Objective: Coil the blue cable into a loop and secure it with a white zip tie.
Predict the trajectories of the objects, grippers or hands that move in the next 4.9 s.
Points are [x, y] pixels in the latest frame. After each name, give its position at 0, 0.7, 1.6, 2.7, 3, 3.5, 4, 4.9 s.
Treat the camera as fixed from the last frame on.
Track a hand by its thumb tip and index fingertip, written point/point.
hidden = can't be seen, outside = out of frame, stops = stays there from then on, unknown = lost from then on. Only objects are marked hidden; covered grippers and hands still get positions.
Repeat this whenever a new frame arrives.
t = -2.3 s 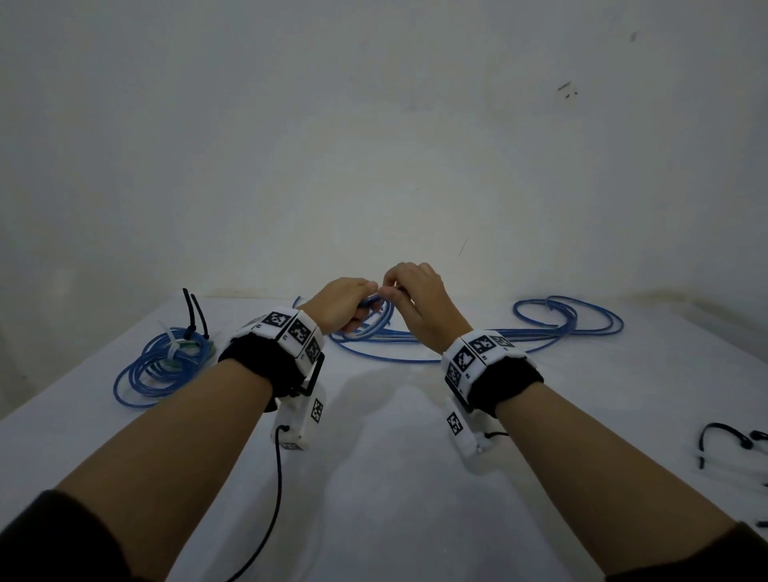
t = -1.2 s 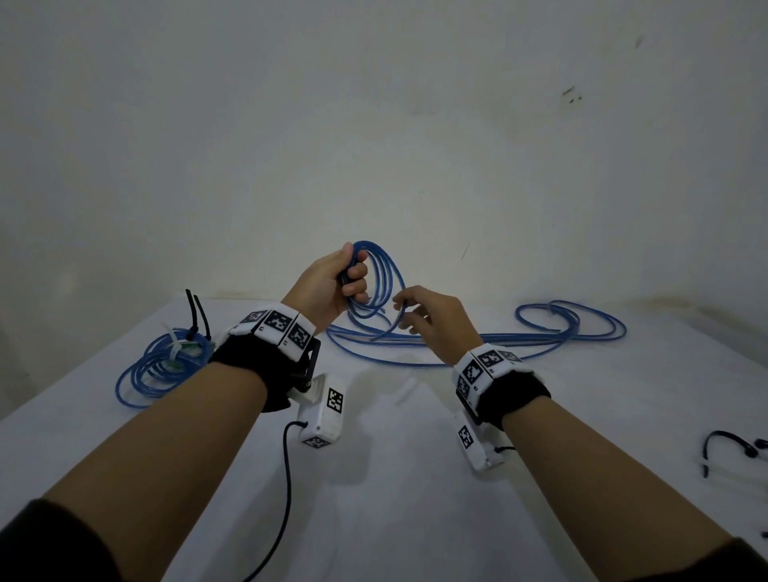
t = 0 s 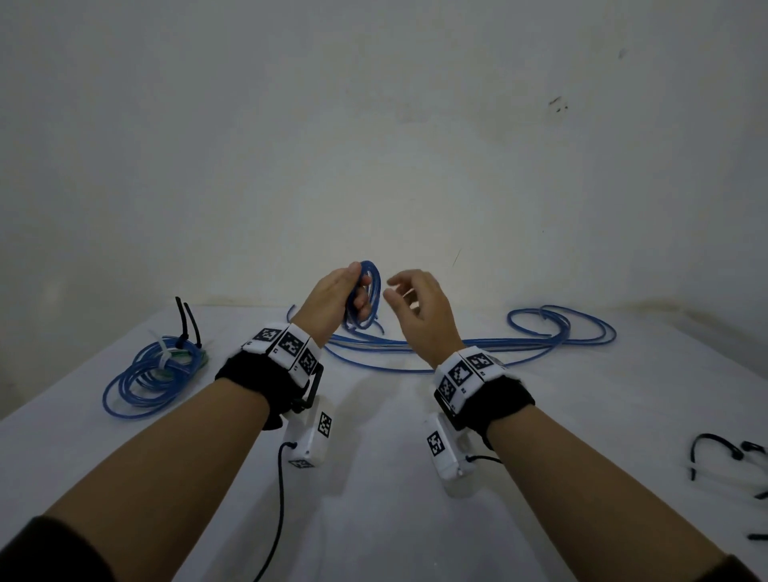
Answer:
blue cable: [365, 295] [379, 326] [522, 332] [684, 400] [657, 389] [614, 362] [503, 316] [422, 296]
white zip tie: hidden hidden hidden hidden [760, 507] [712, 355] [543, 287] [435, 270]
left hand: [356, 260]/[369, 285] [371, 270]/[370, 289] [510, 291]/[523, 315] [663, 354]/[677, 374] [636, 349]/[651, 365] [593, 326]/[607, 342] [487, 289]/[499, 306] [411, 270]/[420, 275]
right hand: [385, 291]/[388, 287] [381, 284]/[380, 288] [537, 293]/[539, 296] [767, 505]/[761, 497] [755, 501]/[749, 489] [717, 359]/[723, 366] [541, 293]/[542, 296] [443, 272]/[444, 276]

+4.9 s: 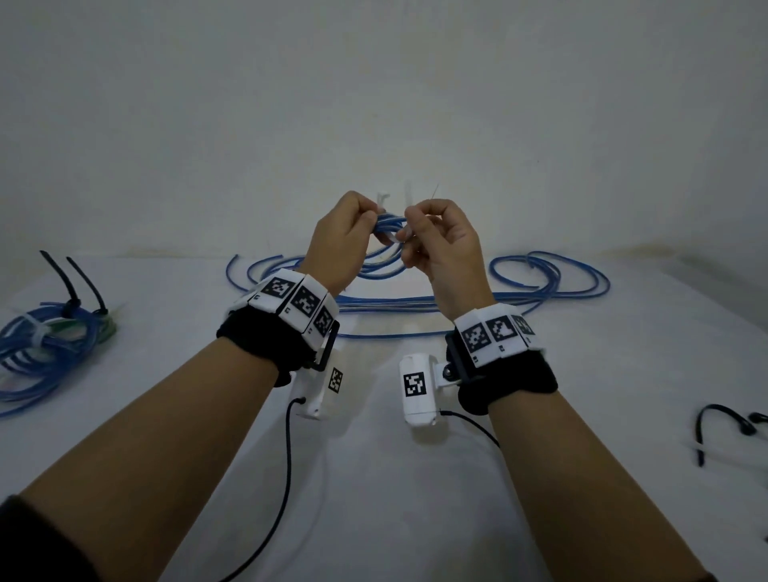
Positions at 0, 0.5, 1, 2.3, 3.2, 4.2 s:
blue cable: [383, 246] [399, 253] [388, 265] [370, 276] [371, 274] [377, 293]
white zip tie: [400, 210] [407, 210] [394, 224] [384, 237] [386, 239] [391, 252]
left hand: [368, 210]/[380, 216] [387, 217]/[396, 217] [372, 225]/[379, 225] [360, 240]/[375, 233] [368, 237]/[378, 240] [367, 252]/[382, 259]
right hand: [411, 213]/[412, 219] [421, 217]/[425, 232] [408, 233]/[416, 242] [393, 241]/[399, 251] [395, 234]/[397, 246] [398, 217]/[390, 226]

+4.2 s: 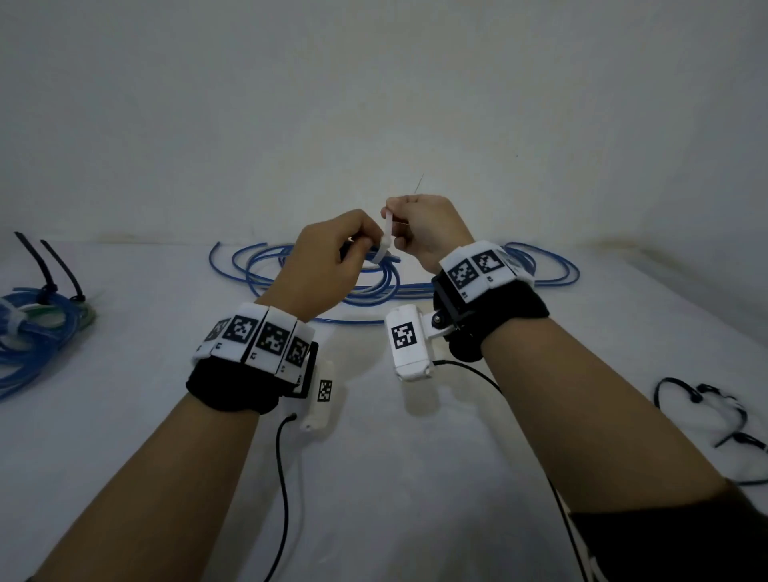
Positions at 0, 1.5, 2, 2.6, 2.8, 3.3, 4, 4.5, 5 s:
blue cable: [373, 277] [355, 263] [263, 272] outside outside outside stops
white zip tie: [385, 238] [365, 215] [271, 213] [2, 246] outside outside outside stops
blue cable: [372, 322] [372, 322] [372, 322] [372, 322] [372, 322] [372, 322] [372, 322] [330, 258] [329, 181]
left hand: [363, 237]/[378, 244] [342, 207]/[356, 217] [255, 223]/[280, 211] outside/[14, 253] outside outside [244, 242]/[241, 244] [283, 260]/[292, 265] [315, 197]/[323, 205]
right hand: [391, 205]/[385, 213] [374, 156]/[380, 181] [272, 216]/[279, 214] [39, 284]/[47, 273] outside outside/[20, 357] [323, 323]/[326, 310] [363, 268]/[352, 270] [356, 193]/[347, 191]

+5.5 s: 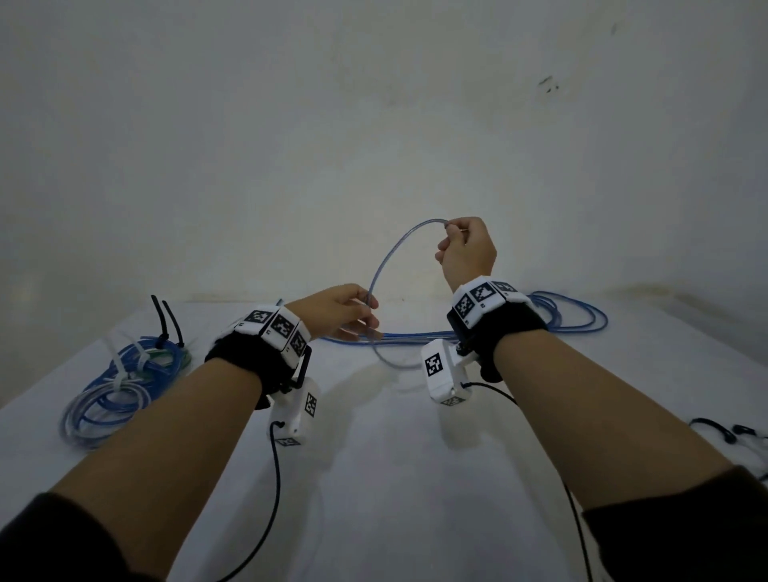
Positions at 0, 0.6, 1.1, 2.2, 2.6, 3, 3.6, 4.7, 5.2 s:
blue cable: [386, 259] [400, 244] [397, 259] [384, 303] [380, 302] [387, 320] [376, 312] [375, 299] [338, 255]
left hand: [369, 307]/[376, 309] [343, 252]/[356, 230] [353, 243]/[363, 249] [348, 284]/[361, 301] [366, 272]/[364, 305] [372, 275]/[384, 299] [365, 267]/[369, 294] [359, 268]/[363, 281] [313, 241]/[319, 242]
right hand: [456, 227]/[448, 227] [448, 282]/[437, 285] [444, 305]/[432, 304] [391, 293]/[386, 306] [386, 292]/[381, 307] [392, 274]/[393, 276] [380, 270]/[379, 270] [412, 270]/[400, 265] [460, 286]/[455, 287]

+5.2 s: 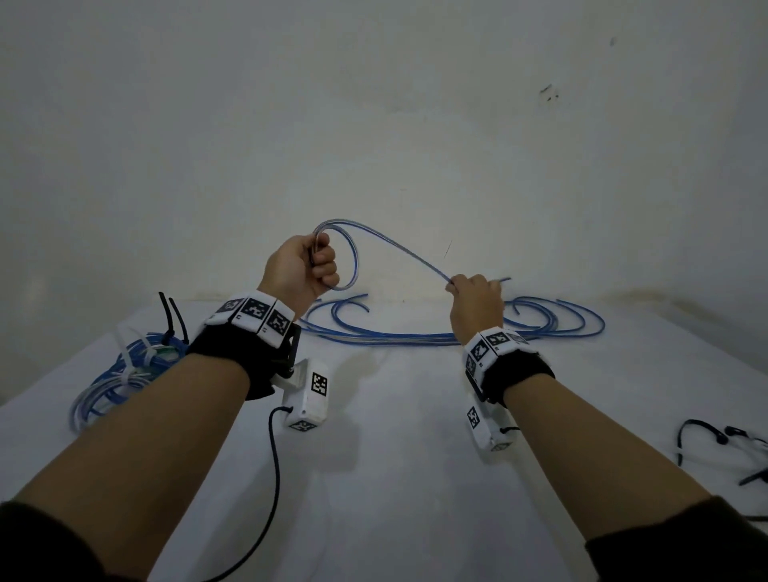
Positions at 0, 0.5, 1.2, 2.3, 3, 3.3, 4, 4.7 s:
blue cable: [343, 252] [328, 250] [364, 300] [361, 280] [354, 256] [343, 248] [353, 294] [365, 299]
left hand: [317, 240]/[324, 242] [344, 233]/[352, 245] [364, 277]/[364, 317] [335, 237]/[332, 264] [325, 226]/[336, 242] [322, 217]/[331, 234] [368, 286]/[362, 306] [362, 260]/[362, 287]
right hand: [460, 287]/[454, 287] [402, 291]/[387, 300] [374, 287]/[371, 294] [426, 286]/[425, 286] [408, 307]/[406, 308] [408, 312]/[403, 310] [377, 308]/[381, 307] [396, 284]/[390, 285]

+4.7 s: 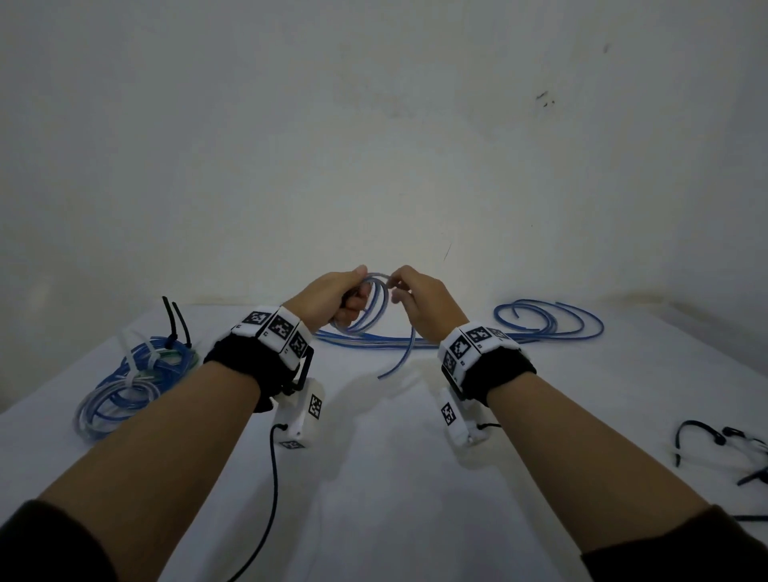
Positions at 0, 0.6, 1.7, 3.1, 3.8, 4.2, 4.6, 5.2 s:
blue cable: [366, 302] [357, 275] [363, 280] [417, 317] [553, 330] [665, 361] [721, 398] [699, 401]
left hand: [364, 265]/[364, 291] [339, 245]/[351, 254] [358, 247]/[364, 267] [418, 258]/[413, 288] [549, 294]/[550, 313] [659, 320]/[640, 334] [711, 352]/[694, 370] [684, 357]/[674, 378]
right hand: [397, 288]/[391, 288] [409, 307]/[386, 306] [383, 297]/[388, 303] [426, 285]/[428, 280] [571, 297]/[573, 293] [681, 324]/[688, 325] outside/[766, 431] outside/[767, 477]

